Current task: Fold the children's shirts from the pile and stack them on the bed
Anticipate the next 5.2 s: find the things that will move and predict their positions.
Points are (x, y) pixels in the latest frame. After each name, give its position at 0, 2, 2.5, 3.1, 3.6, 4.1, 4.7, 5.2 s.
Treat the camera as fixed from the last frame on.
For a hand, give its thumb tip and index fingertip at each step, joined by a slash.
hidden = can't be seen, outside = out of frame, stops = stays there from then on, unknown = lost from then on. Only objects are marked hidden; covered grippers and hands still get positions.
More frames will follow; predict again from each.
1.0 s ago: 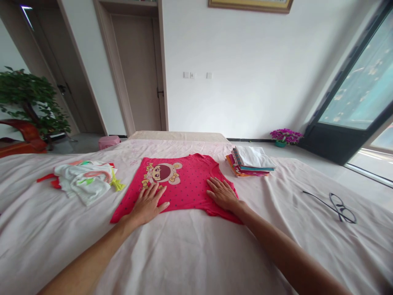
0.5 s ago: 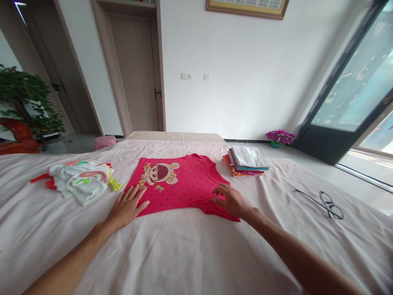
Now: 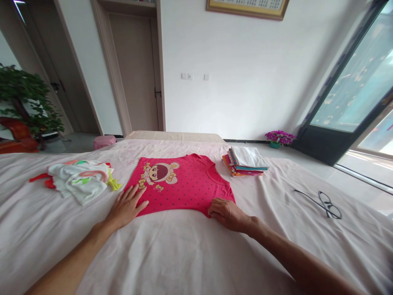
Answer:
left hand: (145, 203)/(144, 188) (126, 178)/(125, 177) (128, 184)/(124, 177) (133, 193)/(137, 186) (160, 200)/(161, 187) (146, 195)/(142, 183) (148, 195)/(153, 184) (150, 197)/(151, 184)
right hand: (212, 214)/(210, 218) (221, 173)/(217, 175) (222, 182)/(224, 178) (223, 179)/(221, 180) (203, 185)/(201, 176) (205, 184)/(206, 174) (197, 188)/(194, 180) (201, 185)/(201, 176)

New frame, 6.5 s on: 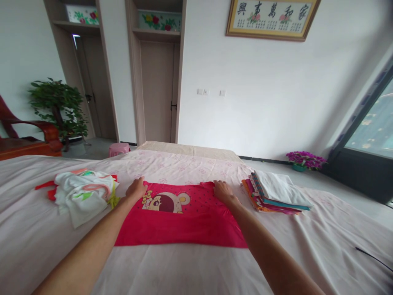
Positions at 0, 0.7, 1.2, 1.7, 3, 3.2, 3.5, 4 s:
pink-red cartoon print shirt: (182, 215) (183, 223) (184, 226) (187, 228) (185, 224) stops
left hand: (146, 185)/(143, 179) (129, 209)/(132, 205) (119, 224)/(127, 219) (120, 223)/(130, 225) (143, 220)/(142, 203) (143, 220)/(142, 204) (131, 213)/(131, 202) (130, 215)/(117, 222)
right hand: (217, 187)/(215, 184) (239, 206)/(233, 204) (245, 226)/(244, 229) (256, 228)/(245, 227) (227, 214)/(227, 199) (212, 224)/(211, 206) (215, 229)/(211, 212) (221, 223)/(221, 208)

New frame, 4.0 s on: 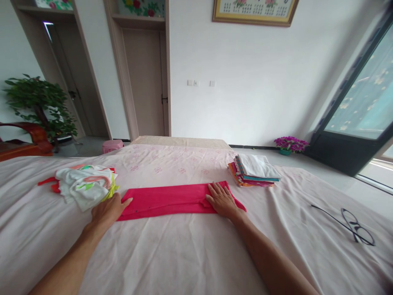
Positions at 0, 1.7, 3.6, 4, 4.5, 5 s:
pink-red cartoon print shirt: (178, 201) (198, 199) (184, 198) stops
left hand: (130, 197)/(120, 204) (193, 194)/(191, 191) unknown
right hand: (208, 197)/(209, 186) (215, 190)/(215, 184) (225, 188)/(223, 184) (224, 189)/(224, 184) (222, 188)/(221, 182) (210, 191)/(207, 185)

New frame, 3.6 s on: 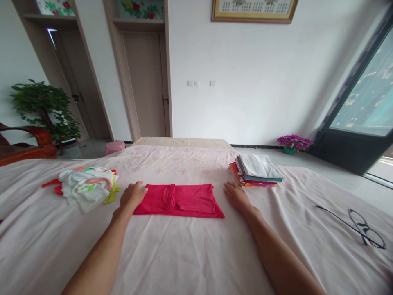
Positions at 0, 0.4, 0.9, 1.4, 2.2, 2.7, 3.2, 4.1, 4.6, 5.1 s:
right hand: (226, 189)/(225, 184) (225, 190)/(225, 184) (223, 189)/(222, 183) (211, 191)/(208, 185) (215, 191)/(208, 187) (215, 191)/(208, 187) (211, 193)/(208, 186) (206, 197)/(205, 186) stops

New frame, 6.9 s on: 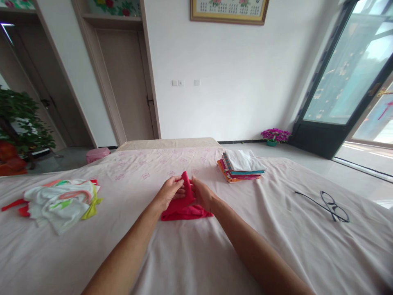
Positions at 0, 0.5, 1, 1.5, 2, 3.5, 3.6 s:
pink-red cartoon print shirt: (186, 203) (191, 202) (194, 202) (190, 203) (190, 203) (186, 203) (186, 202)
left hand: (184, 180)/(182, 177) (182, 191)/(181, 184) (192, 204)/(190, 191) (185, 197)/(183, 188) (177, 197)/(171, 187) (159, 209)/(164, 202) (159, 208)/(164, 202)
right hand: (191, 179)/(182, 184) (197, 194)/(190, 186) (204, 197)/(200, 184) (190, 197)/(191, 186) (206, 189)/(207, 184) (193, 193)/(192, 193) (193, 193)/(192, 193)

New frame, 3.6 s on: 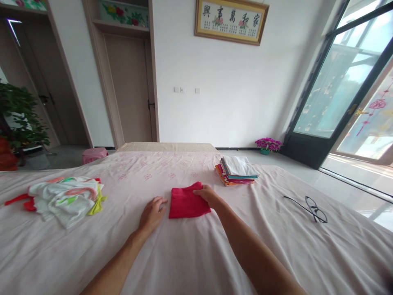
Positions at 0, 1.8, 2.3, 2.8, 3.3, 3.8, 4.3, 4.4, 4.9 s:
pink-red cartoon print shirt: (189, 202) (240, 163) stops
left hand: (162, 207)/(167, 201) (164, 207)/(169, 201) (164, 207)/(169, 200) (164, 207)/(169, 200) (163, 209)/(168, 201) (120, 200)/(121, 192) (104, 197)/(101, 194) (101, 197)/(100, 194) (100, 195)/(98, 187)
right hand: (194, 193)/(193, 194) (232, 159)/(232, 154) unknown

